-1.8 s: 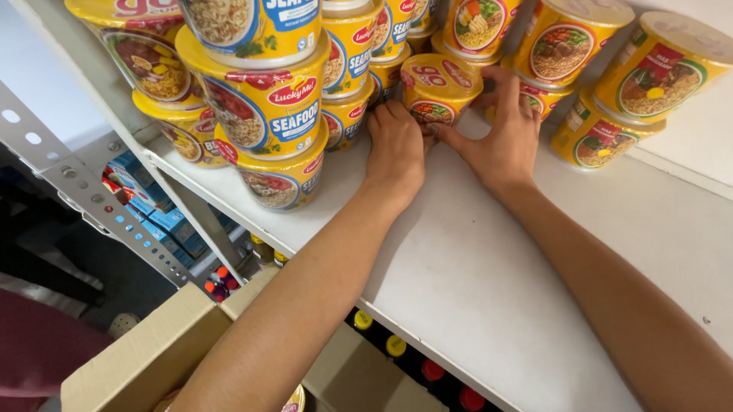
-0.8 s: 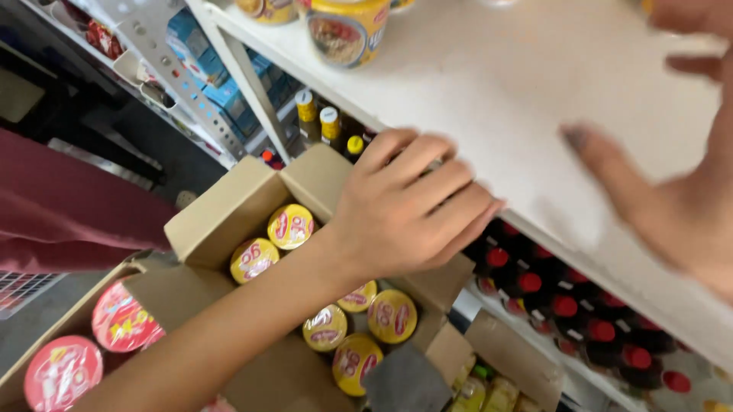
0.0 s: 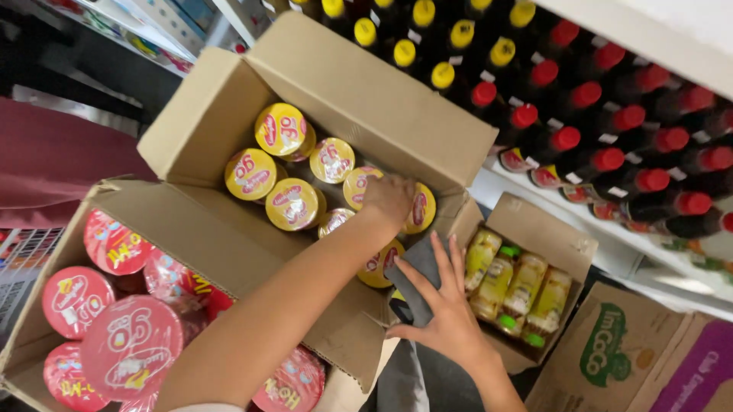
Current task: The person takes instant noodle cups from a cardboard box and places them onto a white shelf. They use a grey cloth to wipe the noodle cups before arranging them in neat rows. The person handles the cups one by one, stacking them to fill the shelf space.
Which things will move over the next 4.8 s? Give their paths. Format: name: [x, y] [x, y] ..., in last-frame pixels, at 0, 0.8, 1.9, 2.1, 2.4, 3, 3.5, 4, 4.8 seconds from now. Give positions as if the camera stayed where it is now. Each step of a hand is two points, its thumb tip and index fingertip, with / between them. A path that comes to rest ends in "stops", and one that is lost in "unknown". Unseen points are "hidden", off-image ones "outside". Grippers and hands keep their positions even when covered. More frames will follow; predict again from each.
yellow Go noodle cup: [416, 207] [416, 204] outside outside outside outside outside outside outside
grey cloth with black trim: [417, 279] [451, 307] outside outside outside outside outside outside outside
left hand: [401, 206]/[407, 178] [395, 238]/[420, 170] outside outside unknown
right hand: [389, 335]/[399, 262] [459, 310]/[473, 282] outside unknown

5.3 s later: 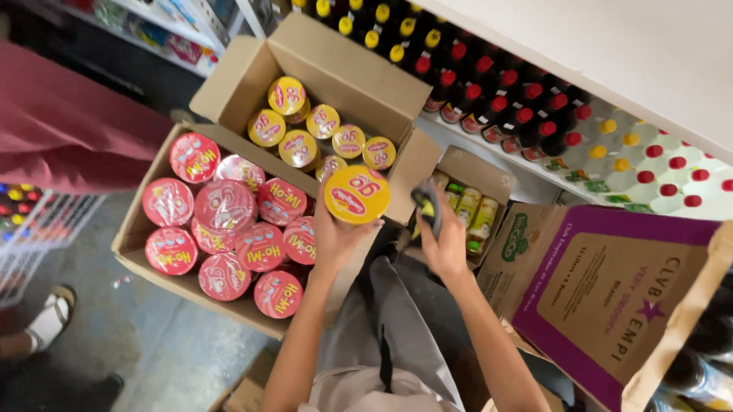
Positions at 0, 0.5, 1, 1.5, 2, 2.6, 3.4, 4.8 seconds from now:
yellow Go noodle cup: [356, 197] [351, 172] [359, 181] [395, 193] [453, 64] outside outside outside
grey cloth with black trim: [427, 208] [396, 177] [398, 170] [398, 170] [398, 170] [398, 170] hidden hidden
left hand: [379, 223]/[341, 175] [358, 182]/[327, 157] [340, 185]/[342, 171] [371, 202]/[356, 163] [434, 101]/[412, 52] outside outside outside
right hand: [421, 216]/[432, 183] [379, 196]/[408, 155] [357, 226]/[382, 177] [392, 226]/[416, 179] [456, 108]/[506, 30] outside outside outside

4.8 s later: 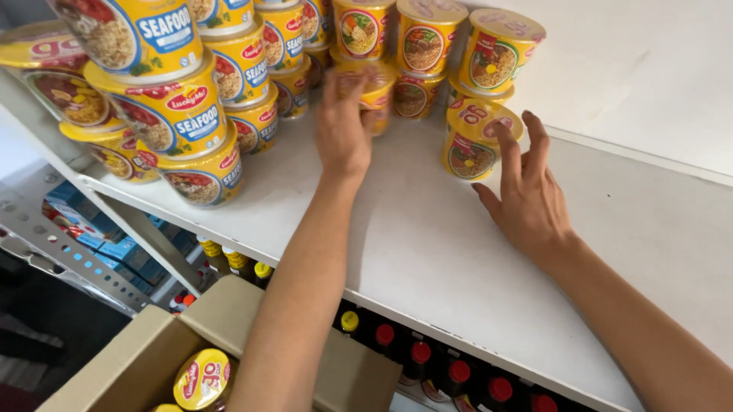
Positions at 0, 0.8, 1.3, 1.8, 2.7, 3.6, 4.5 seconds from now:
yellow noodle cup with red label: [364, 97] [403, 119] [409, 117] [409, 118] hidden hidden hidden
left hand: [356, 116]/[356, 74] [402, 132]/[394, 94] [406, 141]/[402, 97] [425, 134]/[411, 78] outside outside unknown
right hand: [482, 192]/[503, 124] [481, 191]/[491, 134] [479, 177]/[485, 136] [471, 196]/[489, 116] outside outside unknown

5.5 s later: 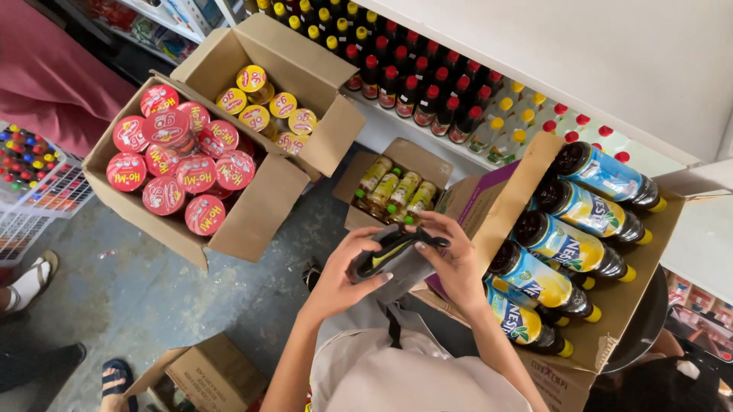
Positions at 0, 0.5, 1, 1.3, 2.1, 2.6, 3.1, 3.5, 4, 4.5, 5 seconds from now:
grey cloth with black trim: [396, 259] [397, 263] [388, 274] [386, 271] [388, 273] [381, 266] [359, 255] [388, 237] [394, 225] [412, 215] [377, 171]
small yellow drink bottle with green cap: [373, 176] [373, 176] [373, 176] [373, 176] [373, 176] [373, 176] [373, 176] [373, 176] [374, 167] [380, 167] [358, 154]
left hand: [387, 276]/[379, 250] [396, 281]/[395, 248] [362, 240]/[388, 241] [381, 274]/[375, 234] [367, 279]/[372, 242] [373, 274]/[366, 256] [341, 224]/[338, 209] [346, 216]/[347, 205] [367, 192]/[357, 181] [364, 186]/[356, 189] [369, 179]/[356, 162]
right hand: [418, 247]/[411, 231] [393, 319]/[389, 302] [377, 360]/[372, 345] [377, 342]/[377, 325] [380, 238]/[387, 223] [385, 233]/[396, 212] [368, 248]/[361, 249] [401, 231]/[393, 234] [403, 223]/[400, 224] [415, 215]/[420, 217] [366, 186]/[388, 151]

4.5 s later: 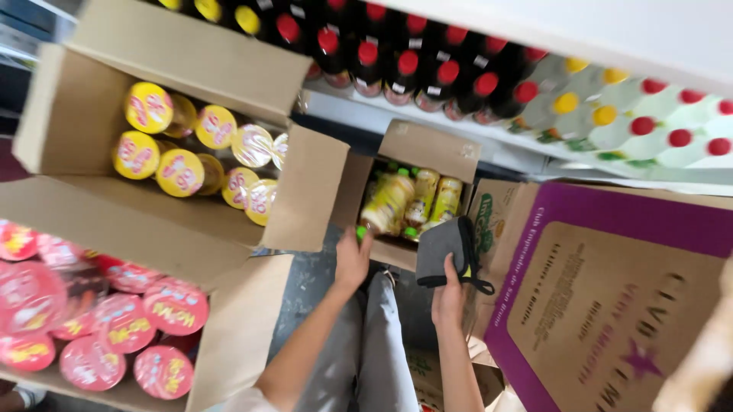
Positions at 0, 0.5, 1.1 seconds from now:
grey cloth with black trim: [447, 253] outside hidden
small yellow drink bottle with green cap: [385, 206] [380, 327] outside
left hand: [369, 232]/[360, 235] [403, 350]/[369, 329] unknown
right hand: [453, 257]/[456, 247] outside/[439, 345] unknown

